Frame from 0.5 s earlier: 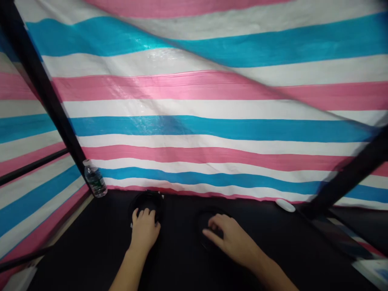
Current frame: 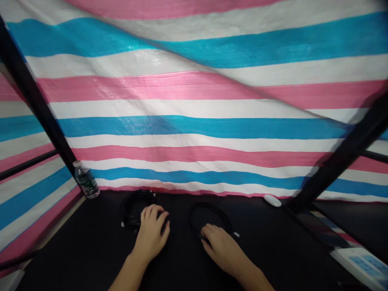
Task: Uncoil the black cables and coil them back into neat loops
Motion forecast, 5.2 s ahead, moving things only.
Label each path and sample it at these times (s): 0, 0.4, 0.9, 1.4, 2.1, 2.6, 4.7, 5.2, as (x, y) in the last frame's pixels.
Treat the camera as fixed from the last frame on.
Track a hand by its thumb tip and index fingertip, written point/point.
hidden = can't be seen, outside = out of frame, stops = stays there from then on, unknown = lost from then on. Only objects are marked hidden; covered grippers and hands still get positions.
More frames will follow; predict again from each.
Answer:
black cable with silver plugs: (210, 221) (200, 228) (180, 220) (186, 223) (188, 251) (193, 226) hidden (188, 205)
left hand: (165, 221)/(169, 214) (176, 227)/(170, 202) (165, 211)/(165, 211) (163, 211)/(167, 215) (191, 250)/(193, 271) (165, 228)/(165, 247) unknown
right hand: (207, 238)/(203, 241) (212, 223)/(207, 221) (193, 232)/(192, 218) (220, 207)/(214, 212) (196, 241)/(193, 249) (225, 214)/(232, 226) unknown

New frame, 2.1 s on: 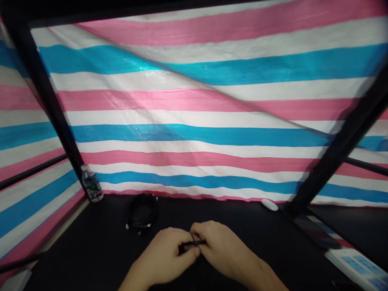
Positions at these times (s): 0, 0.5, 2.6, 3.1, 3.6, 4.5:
black cable with silver plugs: (193, 244) (197, 219) hidden (191, 205) (183, 225) (181, 207)
left hand: (195, 246)/(197, 265) (171, 225)/(171, 243) unknown
right hand: (199, 239)/(196, 247) (225, 211)/(231, 222) unknown

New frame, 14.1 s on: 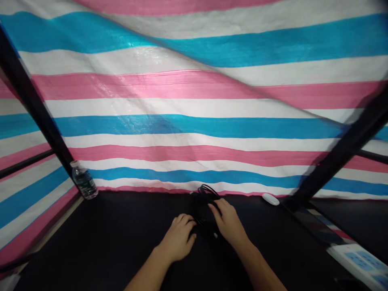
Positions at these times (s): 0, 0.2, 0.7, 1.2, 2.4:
black cable with silver plugs: (209, 200) (224, 198) (201, 202) (184, 204) (190, 221)
left hand: (195, 237)/(201, 227) (195, 237)/(201, 229) (189, 212)/(192, 206) (157, 191)/(166, 204) (151, 218)/(154, 229)
right hand: (211, 204)/(210, 208) (230, 198)/(228, 201) (223, 199)/(217, 210) (201, 208)/(198, 206) (238, 228)/(233, 222)

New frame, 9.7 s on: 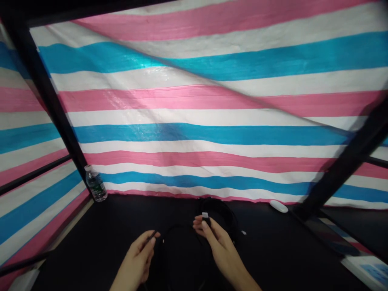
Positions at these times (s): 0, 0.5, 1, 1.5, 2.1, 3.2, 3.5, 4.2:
black cable with silver plugs: (181, 247) (185, 247) (184, 253) (192, 247) (189, 243) (193, 243) (184, 249) (184, 261)
left hand: (160, 234)/(159, 235) (178, 233)/(178, 230) (158, 253)/(157, 262) (183, 226)/(185, 225) (154, 251)/(147, 242) unknown
right hand: (202, 220)/(194, 221) (182, 222)/(179, 224) (189, 231)/(191, 233) (193, 221)/(184, 215) (199, 213)/(201, 220) (195, 221)/(199, 231) (197, 222)/(199, 239) (186, 242)/(181, 226)

